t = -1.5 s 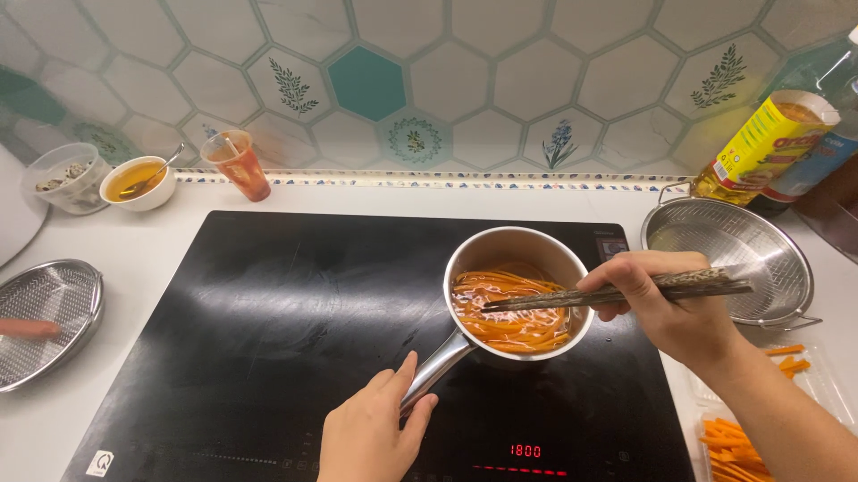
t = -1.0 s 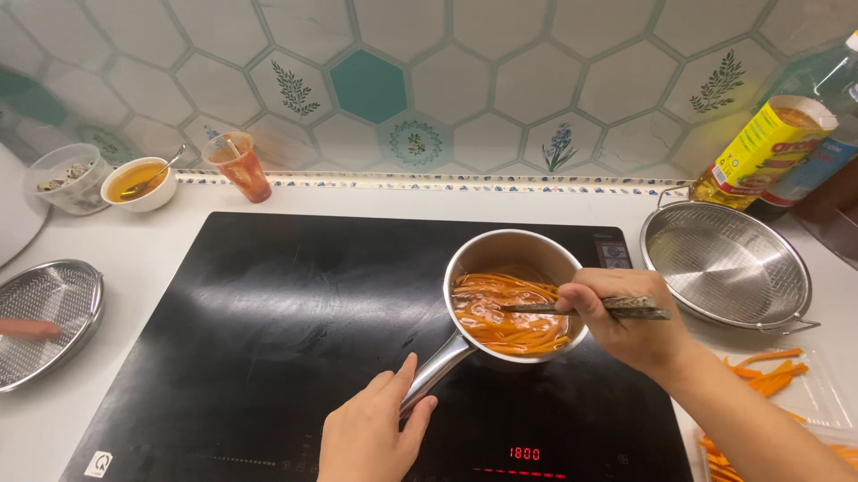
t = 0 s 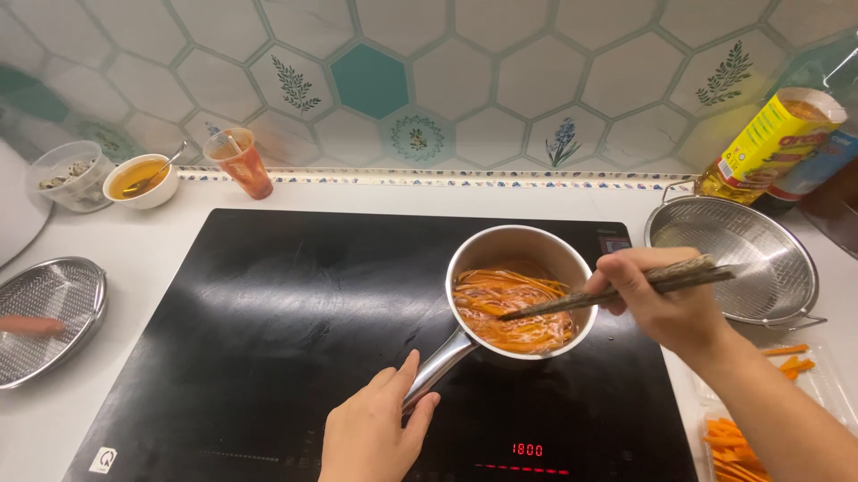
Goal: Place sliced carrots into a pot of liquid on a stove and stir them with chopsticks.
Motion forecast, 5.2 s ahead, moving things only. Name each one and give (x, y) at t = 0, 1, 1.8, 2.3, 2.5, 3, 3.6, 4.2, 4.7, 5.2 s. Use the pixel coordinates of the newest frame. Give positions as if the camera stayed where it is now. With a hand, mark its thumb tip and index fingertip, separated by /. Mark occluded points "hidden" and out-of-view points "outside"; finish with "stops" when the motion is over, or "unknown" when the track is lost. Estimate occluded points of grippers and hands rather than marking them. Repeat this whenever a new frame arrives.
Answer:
pair of long dark chopsticks: (617, 293) (596, 299) (570, 295) (577, 310) (590, 299) (594, 307) (612, 313) (623, 322) (568, 325) (588, 319)
right hand: (606, 265)/(596, 289) (574, 276)/(577, 297) (551, 289)/(546, 286) (565, 304)/(561, 301) (582, 293)/(575, 290) (589, 299)/(578, 292) (617, 298)/(601, 297) (645, 275)/(613, 304) (570, 314)/(560, 318) (597, 305)/(580, 311)

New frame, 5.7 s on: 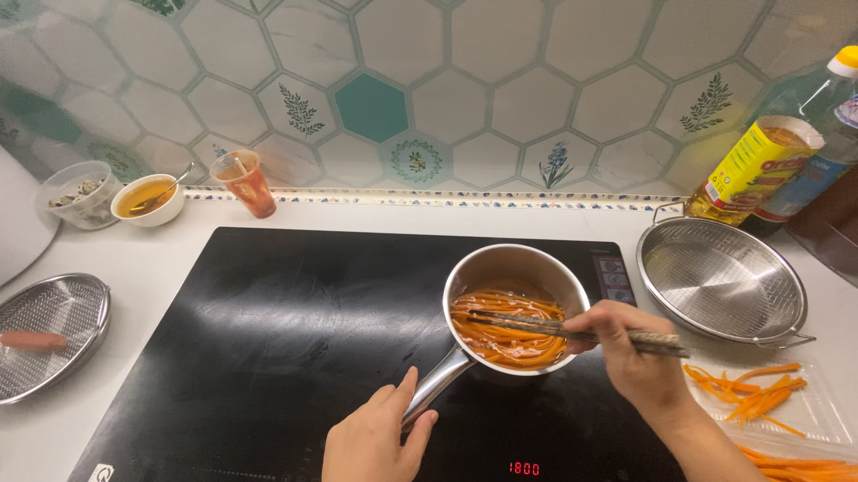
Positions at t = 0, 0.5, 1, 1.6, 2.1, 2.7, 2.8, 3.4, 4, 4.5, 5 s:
pair of long dark chopsticks: (579, 333) (627, 306) (570, 341) (583, 314) (617, 316) (596, 305) (576, 326) (554, 323) (586, 319) stops
right hand: (599, 318)/(573, 328) (685, 277)/(632, 300) (569, 333)/(558, 338) (577, 313)/(575, 306) (616, 310)/(606, 306) (592, 298)/(582, 295) (569, 326)/(559, 322) (546, 332)/(538, 322) (580, 317)/(574, 314) stops

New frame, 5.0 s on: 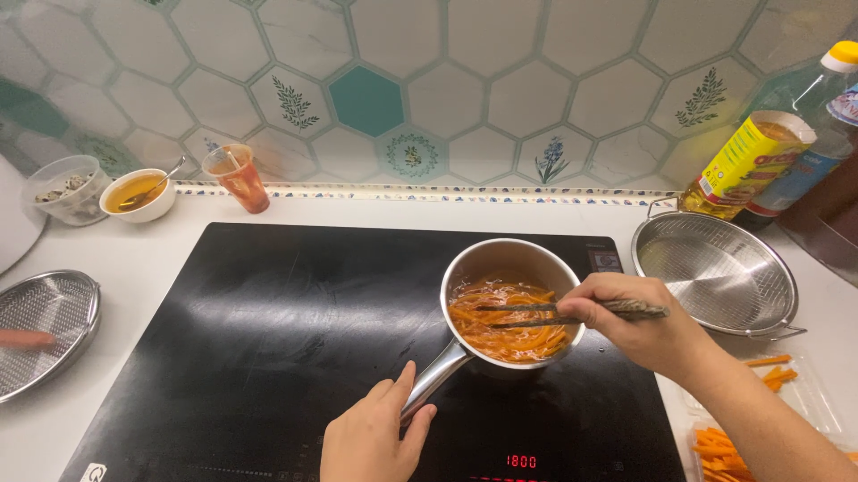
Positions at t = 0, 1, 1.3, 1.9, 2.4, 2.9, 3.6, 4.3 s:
pair of long dark chopsticks: (576, 313) (578, 304) (607, 292) (595, 321) (588, 325) (600, 319) (591, 331) (659, 300)
right hand: (569, 310)/(565, 306) (568, 304)/(564, 299) (612, 263)/(604, 286) (579, 313)/(591, 321) (574, 321)/(577, 319) (600, 296)/(592, 319) (581, 322)/(588, 327) (708, 263)/(650, 296)

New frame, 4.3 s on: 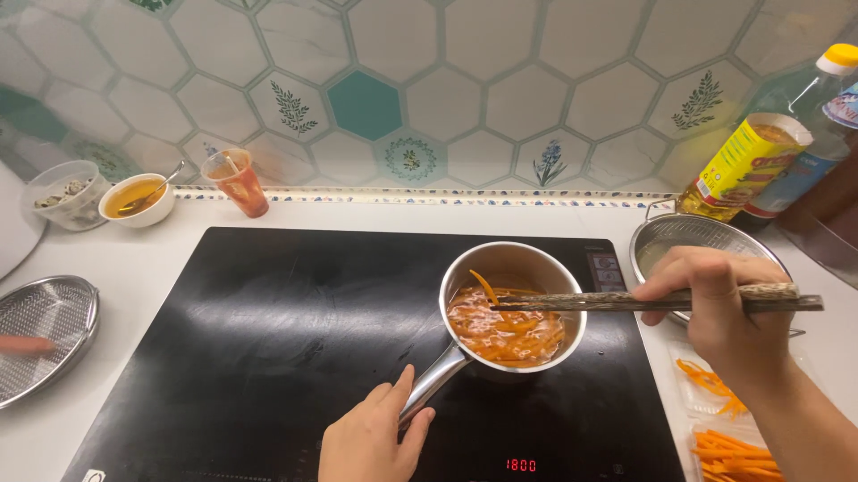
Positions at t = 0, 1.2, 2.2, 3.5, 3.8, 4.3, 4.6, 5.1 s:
pair of long dark chopsticks: (657, 301) (599, 325) (580, 325) (572, 314) (605, 299) (607, 310) (588, 316) (589, 300)
bunch of thin carrot strips: (505, 327) (507, 323) (487, 320) (506, 322) stops
left hand: (426, 415)/(408, 365) (426, 413)/(408, 365) (412, 426)/(401, 361) (422, 417)/(411, 365) stops
right hand: (705, 264)/(648, 298) (598, 295)/(594, 318) (582, 310)/(577, 311) (569, 311)/(567, 303) (607, 288)/(600, 284) (607, 293)/(598, 295) (587, 295)/(581, 298) (594, 279)/(584, 286)

